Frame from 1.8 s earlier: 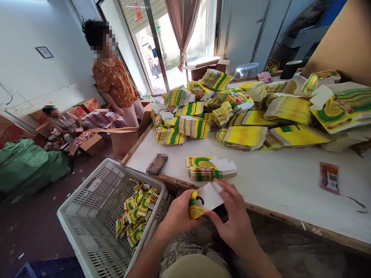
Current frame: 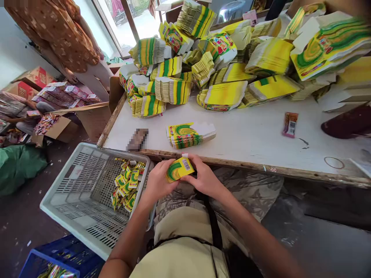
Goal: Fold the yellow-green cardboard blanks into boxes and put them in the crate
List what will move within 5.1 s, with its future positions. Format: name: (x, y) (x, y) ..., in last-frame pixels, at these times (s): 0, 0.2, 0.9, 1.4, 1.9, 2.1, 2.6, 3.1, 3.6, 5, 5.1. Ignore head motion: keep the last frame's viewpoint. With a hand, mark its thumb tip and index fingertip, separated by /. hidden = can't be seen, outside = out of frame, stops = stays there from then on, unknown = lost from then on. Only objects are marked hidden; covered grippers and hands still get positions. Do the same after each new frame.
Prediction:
yellow-green cardboard box blank: (180, 168) (149, 165) hidden hidden hidden hidden hidden hidden hidden hidden hidden
yellow-green cardboard box blank: (187, 130) (187, 130) (184, 130) (160, 168) (178, 168) (182, 166) (190, 177) (194, 174) (188, 172) hidden hidden
left hand: (179, 179)/(176, 162) (152, 176)/(145, 161) (186, 183)/(185, 167) (153, 160)/(168, 157) (173, 165)/(177, 163) (167, 165)/(164, 151) (199, 190)/(188, 156) (199, 191)/(194, 162) (192, 182)/(184, 164) (185, 184)/(182, 166) (183, 177)/(179, 158)
right hand: (181, 177)/(180, 158) (184, 162)/(185, 142) (194, 137)/(190, 128) (174, 183)/(177, 166) (186, 173)/(189, 170) (199, 169)/(199, 166) unknown

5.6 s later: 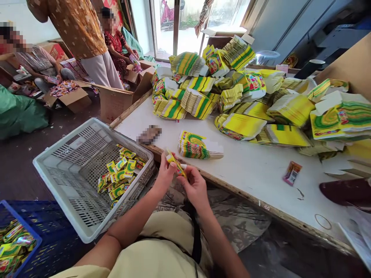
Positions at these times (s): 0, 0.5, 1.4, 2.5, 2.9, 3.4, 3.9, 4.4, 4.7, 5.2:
yellow-green cardboard box blank: (176, 164) (187, 172) (192, 181) (185, 172) hidden hidden hidden hidden hidden hidden
yellow-green cardboard box blank: (198, 142) (198, 142) (198, 142) (198, 142) (194, 140) (169, 161) (182, 168) (185, 172) (189, 176) (186, 174)
left hand: (175, 160)/(175, 156) (187, 188)/(182, 152) (190, 196)/(195, 173) (179, 179)/(182, 165) (142, 155)/(136, 142) (167, 156)/(177, 155) (174, 161)/(177, 160) (187, 191)/(186, 168) (187, 190)/(191, 164) (184, 186)/(186, 165)
right hand: (178, 176)/(180, 170) (200, 178)/(192, 179) (192, 182)/(192, 168) (186, 178)/(188, 165) (201, 145)/(202, 140) (176, 175)/(179, 164) (190, 171)/(188, 171) (193, 179)/(191, 172) (193, 173)/(188, 165) (186, 180)/(185, 169)

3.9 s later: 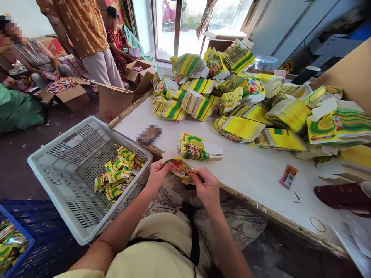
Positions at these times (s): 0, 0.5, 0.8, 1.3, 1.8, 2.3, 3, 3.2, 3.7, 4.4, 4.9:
yellow-green cardboard box blank: (181, 169) (185, 173) (188, 178) (185, 175) (186, 169) (184, 170) (165, 163) hidden hidden hidden hidden
yellow-green cardboard box blank: (197, 143) (197, 143) (197, 143) (197, 143) (197, 143) (197, 143) (197, 143) (195, 141) (183, 153) (176, 165) (183, 171)
left hand: (174, 163)/(177, 162) (186, 193)/(186, 170) (186, 191)/(191, 165) (183, 188)/(186, 166) (181, 180)/(181, 163) (182, 178)/(183, 163) (161, 173)/(162, 158) (140, 163)/(133, 148) (183, 171)/(183, 157) (174, 162)/(176, 161) (182, 188)/(180, 166)
right hand: (190, 172)/(187, 173) (192, 180)/(190, 174) (193, 174)/(187, 166) (185, 181)/(184, 170) (189, 176)/(190, 164) (189, 178)/(183, 171) (188, 164)/(194, 152) (201, 149)/(203, 145) (189, 157)/(194, 160) (184, 171)/(188, 175) (188, 176)/(187, 174)

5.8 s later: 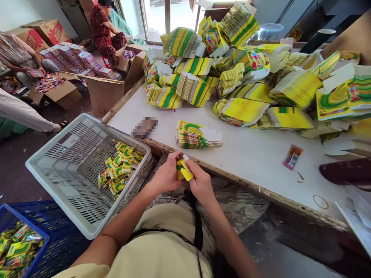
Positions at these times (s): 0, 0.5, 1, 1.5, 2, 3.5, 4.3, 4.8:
yellow-green cardboard box blank: (184, 170) (182, 166) (160, 162) hidden hidden hidden hidden hidden
yellow-green cardboard box blank: (195, 130) (195, 130) (195, 130) (191, 130) (182, 140) (190, 174) (185, 166) (183, 165)
left hand: (181, 179)/(181, 153) (181, 175)/(181, 160) (158, 173)/(158, 157) (173, 180)/(175, 163) (182, 165)/(183, 151) (187, 183)/(189, 159) (177, 173)/(181, 158) (179, 173)/(181, 158)
right hand: (187, 170)/(184, 157) (187, 174)/(182, 166) (182, 163)/(189, 147) (200, 139)/(199, 129) (186, 154)/(192, 140) (189, 167)/(186, 154) (190, 170)/(197, 152) (187, 173)/(184, 167)

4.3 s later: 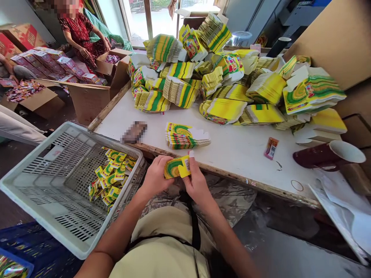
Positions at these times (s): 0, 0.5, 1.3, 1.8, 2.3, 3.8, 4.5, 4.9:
yellow-green cardboard box blank: (184, 130) (184, 130) (182, 130) (165, 152) (167, 158) (176, 166) (165, 164) hidden
left hand: (170, 175)/(173, 160) (173, 175)/(173, 160) (143, 175)/(140, 159) (167, 156)/(171, 147) (158, 159)/(160, 152) (172, 174)/(170, 160) (162, 175)/(160, 159) (138, 175)/(134, 160)
right hand: (183, 171)/(188, 153) (180, 174)/(177, 169) (189, 137)/(188, 129) (173, 160)/(180, 153) (170, 169)/(172, 166) (179, 171)/(176, 159) (173, 171)/(176, 150) (187, 137)/(187, 129)

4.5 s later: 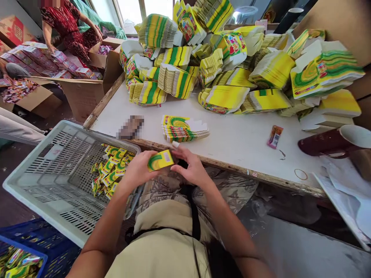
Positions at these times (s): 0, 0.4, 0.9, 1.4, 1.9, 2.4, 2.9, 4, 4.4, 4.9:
yellow-green cardboard box blank: (181, 124) (179, 123) (166, 140) (158, 155) (167, 153) (170, 155) (169, 154) (173, 168) (173, 162) (171, 159)
left hand: (159, 171)/(157, 155) (136, 171)/(131, 156) (163, 152)/(167, 141) (158, 150)/(156, 147) (159, 150)/(164, 149) (164, 152)/(168, 152) (150, 153)/(155, 140) (175, 175)/(176, 155) (170, 171)/(170, 156) (169, 169)/(170, 153)
right hand: (170, 166)/(172, 144) (185, 129)/(184, 121) (173, 150)/(178, 138) (157, 173)/(163, 163) (174, 161)/(180, 161) (174, 162)/(180, 162) (183, 161)/(185, 165) (174, 171)/(171, 154) (178, 167)/(173, 160) (173, 167)/(176, 151)

